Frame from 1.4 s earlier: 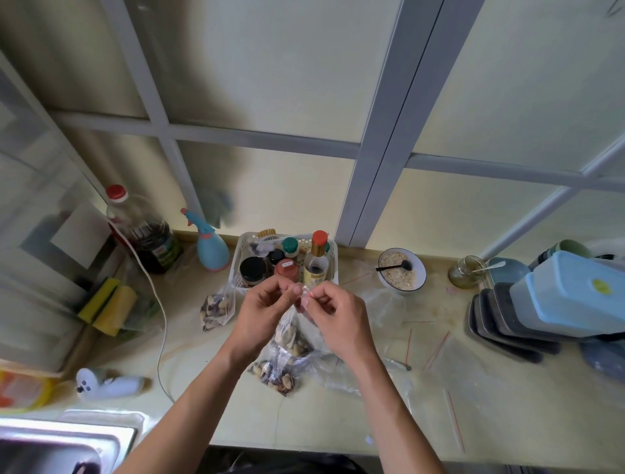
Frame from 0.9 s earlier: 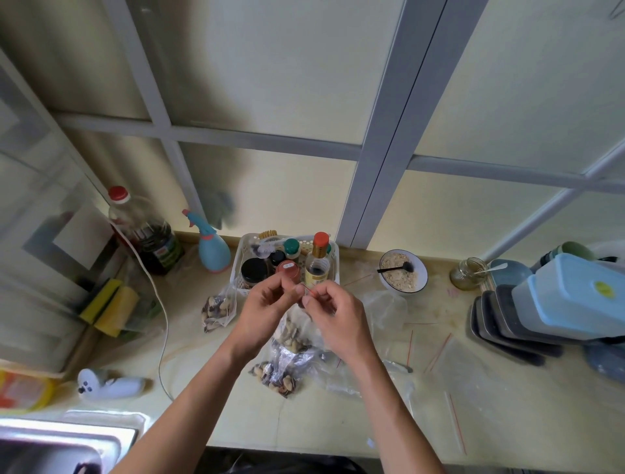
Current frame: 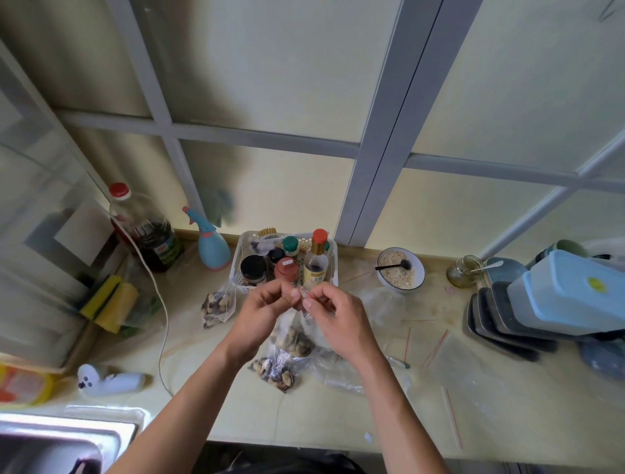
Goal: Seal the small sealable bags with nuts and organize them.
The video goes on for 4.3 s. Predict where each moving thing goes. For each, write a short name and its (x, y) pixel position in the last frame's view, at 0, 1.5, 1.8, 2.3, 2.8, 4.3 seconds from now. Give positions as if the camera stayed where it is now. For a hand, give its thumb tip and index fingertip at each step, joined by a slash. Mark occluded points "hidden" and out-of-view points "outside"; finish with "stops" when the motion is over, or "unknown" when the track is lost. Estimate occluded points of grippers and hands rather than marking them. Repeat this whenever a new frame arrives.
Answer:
small clear zip bag of nuts: (292, 334) (300, 327) (298, 327) (292, 321) stops
left hand: (298, 293)/(299, 306) (302, 296)/(302, 297) (302, 299)/(301, 299) (296, 292)/(296, 293) (295, 299)/(296, 292) (291, 298)/(288, 296)
right hand: (307, 300)/(310, 307) (314, 297)/(315, 303) (308, 299)/(309, 304) (302, 293)/(303, 296) (300, 297)/(303, 303) (304, 298)/(306, 301)

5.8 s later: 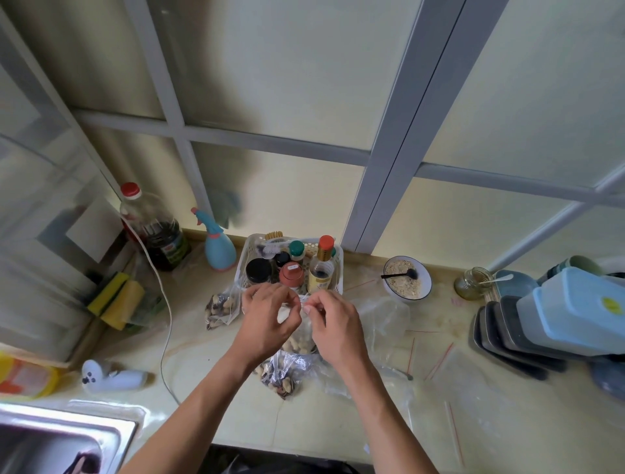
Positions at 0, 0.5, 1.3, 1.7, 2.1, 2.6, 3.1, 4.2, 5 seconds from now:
small clear zip bag of nuts: (300, 334) (299, 329) (278, 329) (274, 327) (278, 335) stops
small clear zip bag of nuts: (221, 309) (221, 309) (221, 309) (229, 307) (236, 306) (245, 305) (268, 308) (294, 326) (296, 351)
large clear plastic zip bag: (322, 369) (322, 369) (322, 369) (298, 306) (293, 298) (313, 359) stops
left hand: (297, 305)/(295, 309) (291, 306)/(290, 309) (272, 293)/(271, 296) (233, 294)/(221, 285) (249, 292)/(229, 295) (232, 290)/(225, 289) (278, 265)/(268, 272) (271, 282)/(276, 306) (287, 296)/(292, 319)
right hand: (308, 305)/(309, 308) (306, 306)/(307, 307) (285, 296)/(285, 300) (301, 292)/(300, 298) (311, 289)/(311, 286) (269, 308)/(266, 303) (278, 288)/(271, 276) (325, 297)/(306, 312) (336, 304)/(321, 319)

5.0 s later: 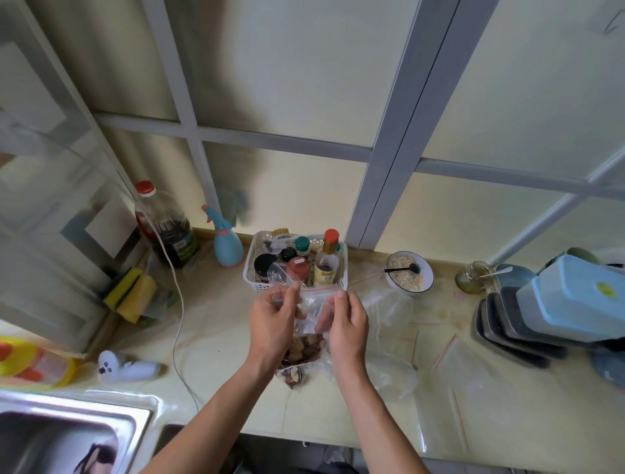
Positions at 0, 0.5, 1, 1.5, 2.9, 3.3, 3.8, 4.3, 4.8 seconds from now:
small clear zip bag of nuts: (307, 330) (308, 331) (305, 333) (312, 327) (314, 314) (311, 315) (308, 310) (305, 313) (303, 311)
left hand: (296, 281)/(301, 303) (303, 290)/(302, 300) (307, 297)/(304, 308) (315, 292)/(310, 305) (314, 286)/(309, 293) (313, 282)/(308, 292) (304, 285)/(300, 293) stops
right hand: (343, 288)/(328, 304) (333, 293)/(326, 308) (317, 292)/(314, 301) (323, 291)/(322, 299) (322, 279)/(319, 286) (316, 280)/(313, 287) (321, 280)/(317, 282) (313, 280)/(314, 283) (311, 286)/(313, 287)

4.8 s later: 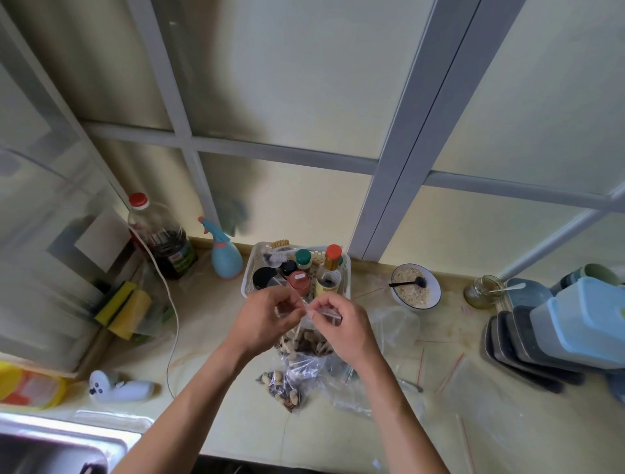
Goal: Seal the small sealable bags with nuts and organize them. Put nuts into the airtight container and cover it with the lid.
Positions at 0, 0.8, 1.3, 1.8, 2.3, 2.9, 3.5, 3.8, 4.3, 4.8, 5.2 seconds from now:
small clear zip bag of nuts: (303, 334) (305, 335) (304, 340) (291, 349) (274, 374) (258, 347) (264, 345) stops
translucent light blue container: (563, 336) (563, 336) (563, 336) (563, 336) (563, 336) (563, 336) (563, 336) (563, 336) (564, 338) (572, 341) (488, 326)
blue lid with yellow valve: (608, 313) (608, 313) (608, 313) (608, 313) (608, 313) (608, 313) (608, 313) (608, 313) (610, 318) (615, 324) (519, 314)
left hand: (304, 312)/(300, 314) (299, 311)/(298, 312) (297, 316)/(292, 318) (290, 319)/(281, 328) (277, 329)/(272, 338) (256, 354)/(244, 332) (291, 327)/(303, 322) (410, 311)/(423, 309) (528, 344)/(530, 333) (571, 349)/(594, 337) (518, 314)/(509, 310)
right hand: (311, 311)/(313, 312) (322, 310)/(323, 315) (321, 315)/(322, 320) (310, 330)/(309, 332) (280, 352)/(290, 363) (267, 340)/(268, 347) (328, 326)/(324, 327) (439, 309)/(435, 310) outside outside (554, 313)/(555, 311)

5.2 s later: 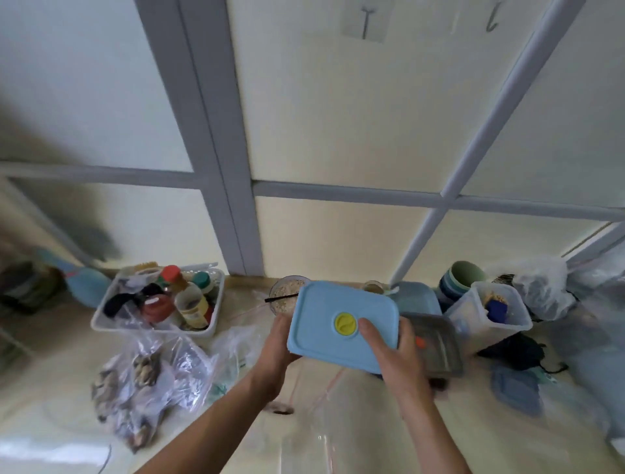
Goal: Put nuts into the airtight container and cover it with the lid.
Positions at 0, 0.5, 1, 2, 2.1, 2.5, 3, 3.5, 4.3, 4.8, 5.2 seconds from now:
small clear zip bag of nuts: (105, 389) (105, 389) (105, 389) (105, 389) (105, 389) (105, 389) (105, 389) (105, 389) (105, 389) (92, 386) outside
translucent light blue container: (342, 337) (74, 412) (16, 450) outside outside outside outside outside outside stops
blue lid with yellow valve: (344, 324) (52, 402) outside outside outside outside outside outside outside outside outside
left hand: (317, 327)/(320, 322) outside/(4, 425) outside outside outside outside outside outside outside outside outside
right hand: (360, 322)/(375, 318) (79, 396)/(112, 381) (12, 429)/(50, 425) outside outside outside outside outside (161, 432)/(164, 427) (117, 376)/(119, 387) (7, 343)/(3, 356)

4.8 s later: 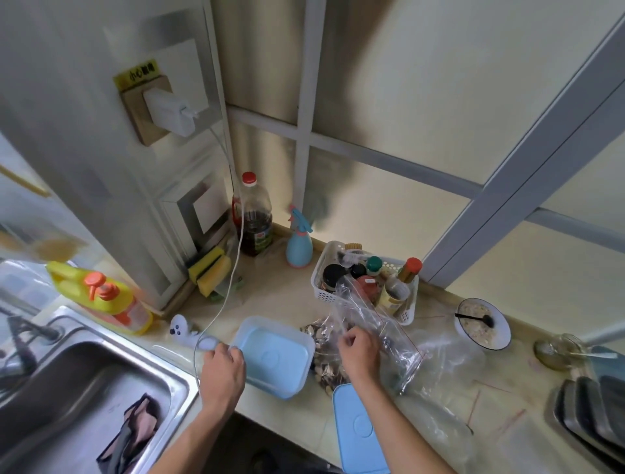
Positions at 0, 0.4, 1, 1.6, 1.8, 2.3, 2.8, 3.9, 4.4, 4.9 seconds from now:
small clear zip bag of nuts: (323, 337) (302, 297) (270, 332) (257, 360) (266, 361) (276, 365) (279, 362) (268, 373) (268, 373) hidden
translucent light blue container: (273, 357) (273, 357) (273, 357) (273, 357) (273, 357) (273, 357) (273, 357) (273, 357) (262, 371) (264, 370)
blue lid with yellow valve: (359, 427) (359, 427) (359, 427) (359, 427) (359, 427) (359, 427) (360, 433) (348, 349) (265, 337) (264, 353)
left hand: (228, 358)/(233, 370) (274, 316)/(262, 297) (281, 309)/(283, 335) (253, 332)/(249, 328) (270, 361)/(265, 342) (269, 366)/(268, 342) (266, 353)/(268, 339) (260, 336)/(263, 328) (211, 320)/(243, 326) (241, 342)/(247, 319)
right hand: (341, 336)/(344, 346) (326, 285)/(324, 295) (268, 341)/(272, 302) (282, 341)/(285, 355) (284, 337)/(283, 340) (325, 333)/(317, 326) (342, 394)/(331, 371) (369, 307)/(368, 314) (296, 365)/(279, 354) (274, 365)/(290, 328)

